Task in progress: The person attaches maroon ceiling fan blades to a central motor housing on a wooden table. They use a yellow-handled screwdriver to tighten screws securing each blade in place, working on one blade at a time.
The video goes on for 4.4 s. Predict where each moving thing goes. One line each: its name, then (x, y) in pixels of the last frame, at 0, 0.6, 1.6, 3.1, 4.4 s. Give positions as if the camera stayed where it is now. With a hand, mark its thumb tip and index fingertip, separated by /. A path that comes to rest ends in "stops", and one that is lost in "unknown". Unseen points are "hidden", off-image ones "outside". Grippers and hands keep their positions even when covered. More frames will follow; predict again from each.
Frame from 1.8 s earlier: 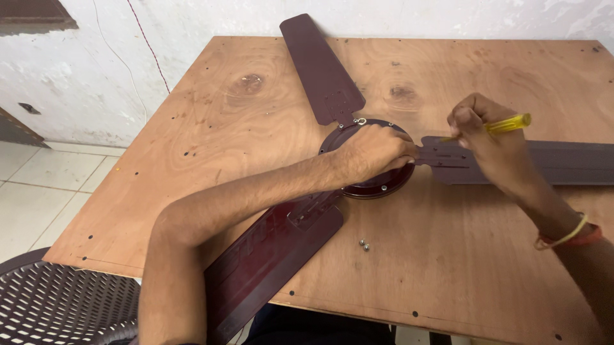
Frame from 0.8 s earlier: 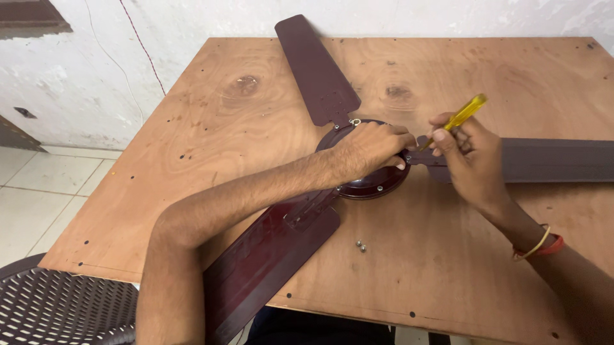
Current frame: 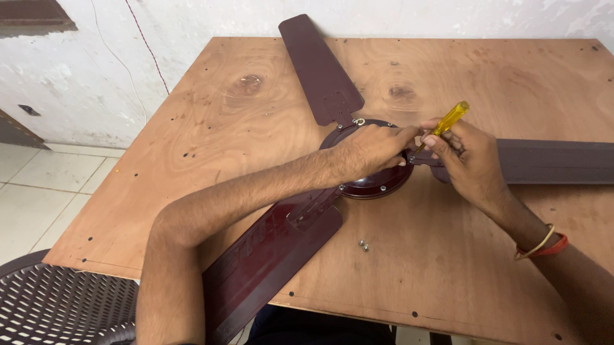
yellow-handled screwdriver: (441, 127) (435, 128) (425, 132) (418, 124) (421, 126)
maroon fan blade: (531, 162) (531, 162) (531, 162) (542, 147) (559, 146)
left hand: (400, 163)/(414, 131) (401, 165)/(416, 138) (441, 118)/(443, 88) (426, 112)/(422, 96) (424, 112)/(428, 100)
right hand: (428, 138)/(425, 125) (421, 142)/(452, 90) (431, 183)/(454, 101) (521, 155)/(505, 134) (525, 160)/(506, 137)

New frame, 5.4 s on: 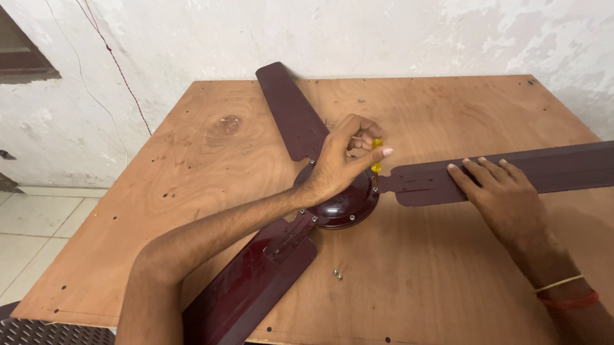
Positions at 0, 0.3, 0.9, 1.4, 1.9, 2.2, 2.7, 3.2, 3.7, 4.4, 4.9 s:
left hand: (384, 147)/(378, 135) (381, 147)/(381, 134) (387, 148)/(390, 142) (382, 149)/(386, 139) (385, 152)/(388, 140) (382, 148)/(388, 135) (388, 156)/(388, 140) (392, 159)/(387, 144) (382, 154)/(386, 138) (388, 156)/(389, 139) (383, 158)/(394, 142)

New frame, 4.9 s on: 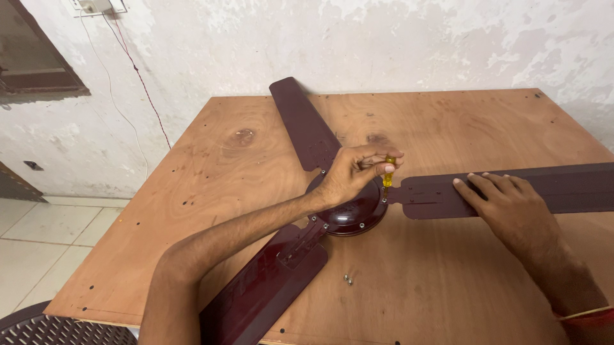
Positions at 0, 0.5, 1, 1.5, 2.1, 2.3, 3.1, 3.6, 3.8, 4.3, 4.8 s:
yellow-handled screwdriver: (388, 175) (353, 211) (319, 246) (324, 238) (346, 166) (347, 166) (364, 169) stops
left hand: (389, 168)/(398, 153) (394, 191)/(404, 189) (340, 285)/(350, 281) (352, 263)/(369, 267) (389, 190)/(391, 182) (386, 183)/(388, 179) (385, 191)/(383, 186) (384, 192)/(387, 185) stops

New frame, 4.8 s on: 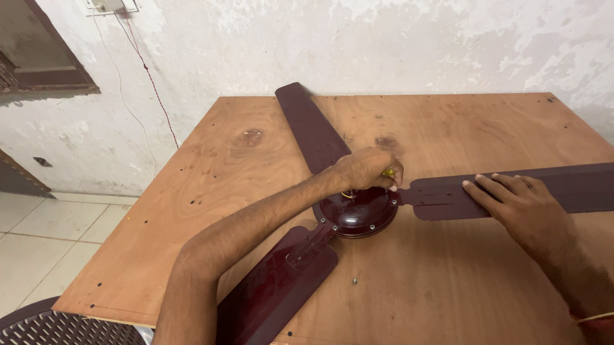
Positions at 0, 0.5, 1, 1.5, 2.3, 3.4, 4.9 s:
yellow-handled screwdriver: (376, 172) (375, 171) (377, 171) (374, 171) (376, 170) (376, 171) (351, 168)
right hand: (498, 206)/(466, 180) (501, 206)/(465, 179) (508, 213)/(471, 184) (507, 213)/(471, 185) (507, 212)/(472, 183) (509, 211)/(472, 183) (503, 207)/(471, 181)

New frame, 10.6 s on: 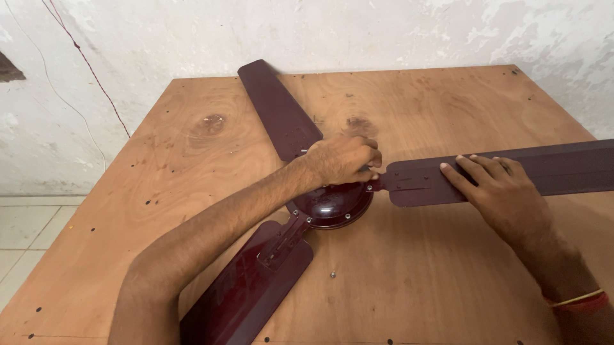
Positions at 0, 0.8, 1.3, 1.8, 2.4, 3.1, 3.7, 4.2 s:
yellow-handled screwdriver: (324, 153) (322, 151) (323, 152) (323, 150) (323, 152) (370, 140) (370, 144) (365, 147)
left hand: (373, 180)/(371, 167) (374, 180)/(358, 169) (372, 179)/(362, 170) (371, 182)/(362, 172) (373, 180)/(358, 173) (374, 130)/(381, 118) (375, 134)/(380, 121) (373, 129)/(383, 107)

